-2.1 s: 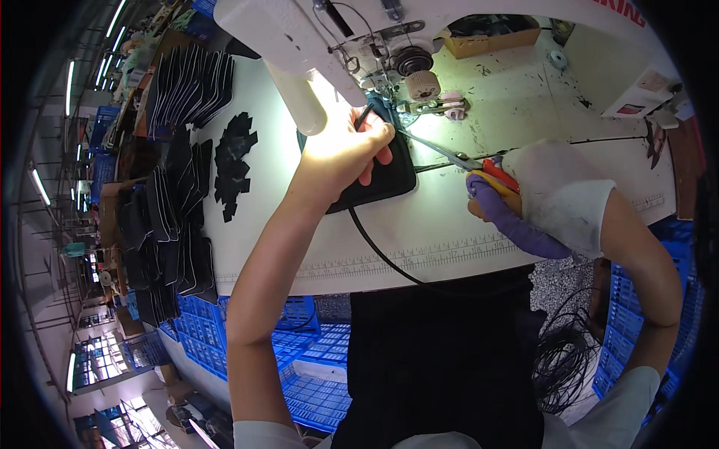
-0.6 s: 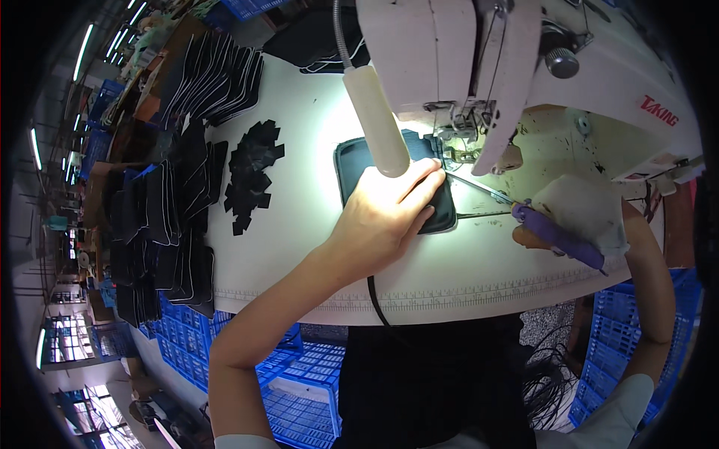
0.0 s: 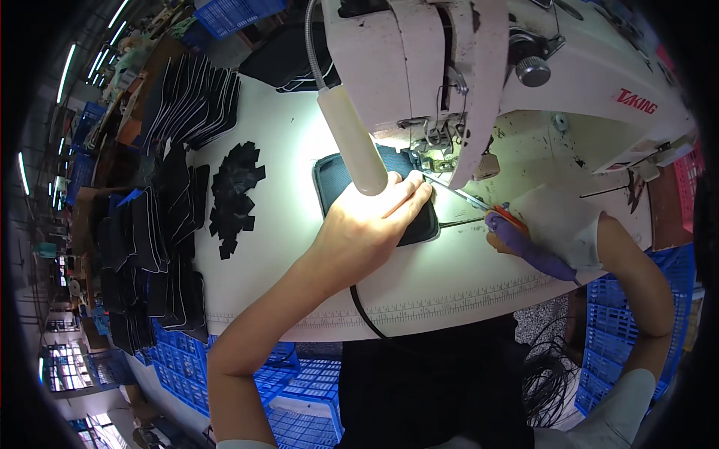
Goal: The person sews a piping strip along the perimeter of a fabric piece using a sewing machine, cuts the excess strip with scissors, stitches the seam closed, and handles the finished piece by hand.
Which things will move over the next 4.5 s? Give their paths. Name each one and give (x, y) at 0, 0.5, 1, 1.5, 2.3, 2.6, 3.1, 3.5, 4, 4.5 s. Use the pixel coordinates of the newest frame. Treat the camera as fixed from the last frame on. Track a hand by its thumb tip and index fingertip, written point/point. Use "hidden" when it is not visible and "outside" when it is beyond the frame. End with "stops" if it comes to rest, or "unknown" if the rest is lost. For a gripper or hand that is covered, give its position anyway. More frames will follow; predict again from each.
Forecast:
scissors with purple-wrapped handles: (497, 216) (500, 215) (499, 225) (516, 214) (587, 211) (595, 200) (595, 200) (595, 200) (596, 194) (580, 239)
black rounded fabric piece: (376, 196) (375, 193) (378, 192) (378, 189) (361, 158) (340, 230) (351, 242) (353, 258) (372, 221) (377, 206)
black piping strip: (364, 314) (364, 313) (361, 308) (360, 306) (365, 302) (416, 303) (501, 300) (385, 310) (349, 320) (354, 318)
left hand: (400, 219)/(422, 191) (400, 213)/(420, 190) (388, 204)/(412, 178) (388, 202)/(416, 173) (379, 181)/(390, 154) (363, 262)/(380, 234) (396, 303)/(384, 237) (381, 288)/(417, 289) (380, 225)/(400, 192) (383, 221)/(428, 200)
right hand: (496, 228)/(524, 242) (503, 230)/(529, 245) (499, 237)/(523, 252) (523, 228)/(546, 229) (594, 220)/(604, 218) (526, 267)/(526, 254) (473, 340)/(480, 323) (419, 356)/(408, 346) (615, 217)/(621, 198) (575, 269)/(578, 247)

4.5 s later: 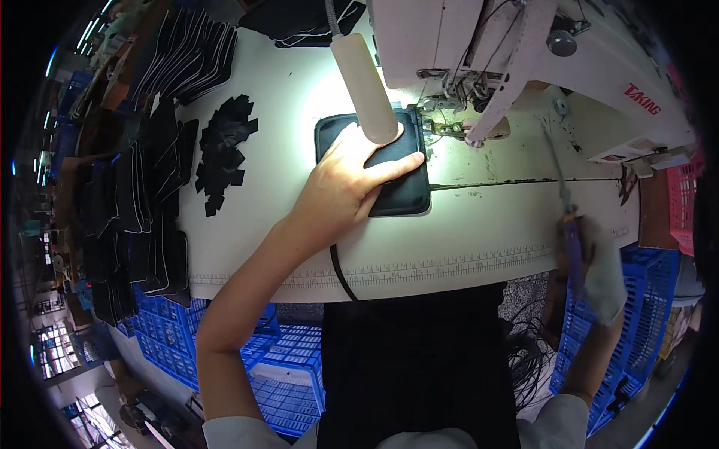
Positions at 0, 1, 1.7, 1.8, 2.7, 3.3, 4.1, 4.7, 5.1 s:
scissors with purple-wrapped handles: (571, 219) (445, 245) (445, 229) (448, 224) (447, 231) (439, 229) (476, 225) (494, 215) (498, 200)
black piping strip: (342, 278) (342, 278) (342, 278) (342, 278) (380, 268) (381, 271) (373, 264) (392, 274) (392, 274)
left hand: (378, 181)/(426, 162) (364, 190)/(417, 163) (370, 188)/(416, 160) (368, 186)/(414, 160) (409, 150)/(400, 154) (410, 155)/(400, 158) (403, 151)/(393, 160) (413, 154)/(405, 159) (412, 158)/(400, 160)
right hand: (564, 248)/(567, 227) (474, 238)/(447, 275) (471, 215)/(438, 265) (470, 212)/(438, 258) (457, 222)/(437, 249) (470, 214)/(443, 220) (468, 222)/(473, 267) (485, 220)/(499, 250) (507, 185)/(492, 216)

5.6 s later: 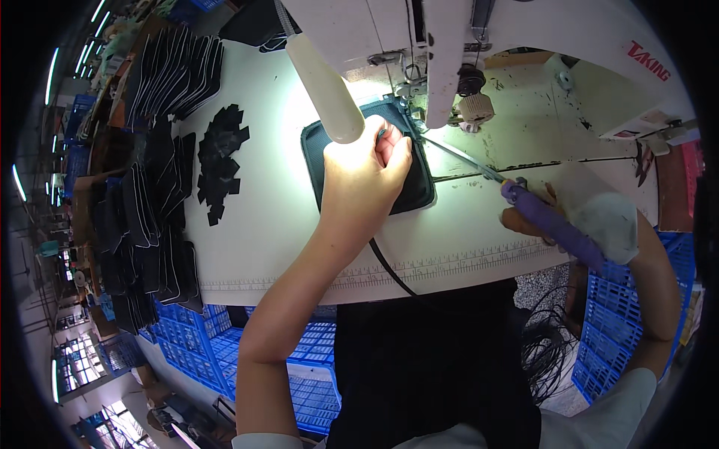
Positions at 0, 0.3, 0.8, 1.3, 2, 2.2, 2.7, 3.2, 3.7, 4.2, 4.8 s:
scissors with purple-wrapped handles: (513, 191) (497, 182) (500, 162) (496, 182) (493, 191) (489, 194) (490, 195) (500, 172) (506, 164) (500, 169) (497, 167)
black piping strip: (389, 269) (388, 269) (385, 262) (391, 260) (393, 261) (379, 278) (345, 270) (347, 271) (339, 271) (342, 272) (337, 268)
left hand: (407, 143)/(395, 152) (406, 145)/(394, 152) (400, 131)/(385, 144) (405, 128)/(388, 134) (403, 128)/(389, 140) (384, 146)/(390, 135) (374, 152)/(403, 134) (379, 158)/(410, 136) (385, 160)/(408, 138) (385, 163)/(409, 140) (378, 171)/(403, 146)
right hand: (506, 196)/(548, 229) (495, 197)/(538, 224) (523, 183)/(541, 173) (513, 204)/(535, 201) (512, 218)/(525, 223) (511, 218)/(524, 223) (513, 222)/(525, 223) (508, 186)/(529, 190) (533, 174)/(540, 168) (510, 182)/(533, 185) (517, 183)/(534, 183)

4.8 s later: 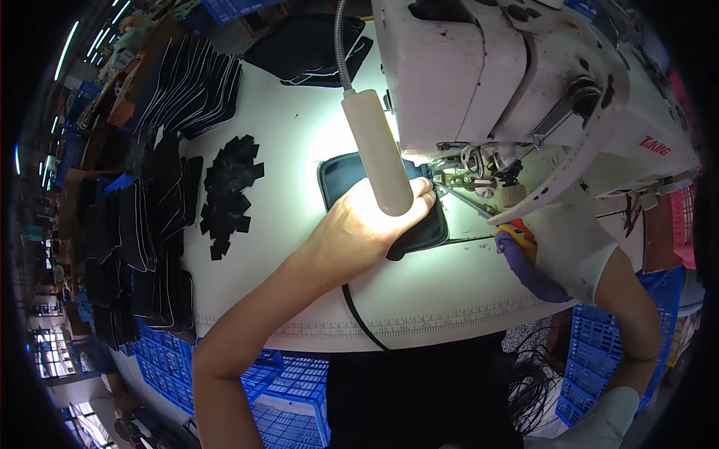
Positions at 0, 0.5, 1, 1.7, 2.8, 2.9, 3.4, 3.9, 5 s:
scissors with purple-wrapped handles: (506, 227) (508, 247) (506, 244) (568, 239) (585, 222) stops
black rounded fabric piece: (384, 204) (387, 202) (386, 202) (373, 157) (345, 274) (346, 291) (264, 264) (377, 265) (400, 279)
black piping strip: (361, 321) (359, 316) (357, 313) (361, 301) (454, 360) (502, 337) (480, 305) (413, 289) (462, 279)
left hand: (398, 225)/(425, 204) (396, 207)/(427, 187) (392, 204)/(425, 181) (378, 172)/(410, 158) (390, 331)/(387, 277) (371, 342)/(385, 301) (267, 297)/(245, 248) (371, 216)/(369, 199) (414, 255)/(406, 221)
right hand: (523, 243)/(536, 242) (516, 261)/(531, 263) (519, 264)/(535, 259) (570, 253)/(584, 246) (458, 385)/(458, 365) (490, 368)/(495, 351) (471, 339)/(466, 332) (421, 324)/(404, 307) (458, 244)/(463, 231)

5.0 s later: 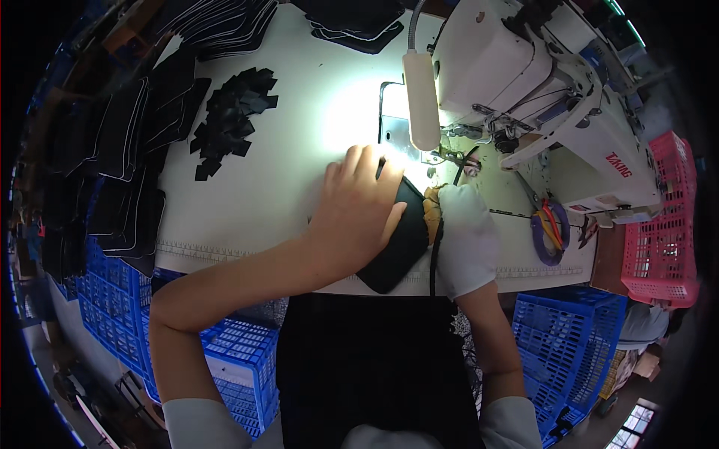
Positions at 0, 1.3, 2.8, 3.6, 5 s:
black rounded fabric piece: (382, 230) (401, 223) (400, 221) (384, 173) (361, 174)
black piping strip: (436, 241) (484, 259) (512, 280) (395, 255) (419, 257)
left hand: (398, 210)/(399, 178) (399, 190)/(392, 154) (427, 179)/(419, 178) (401, 186)/(418, 158) (381, 160)/(377, 109)
right hand: (437, 210)/(444, 199) (450, 202)/(443, 197) (441, 210)/(443, 220) (425, 190)/(433, 179) (418, 194)/(433, 178)

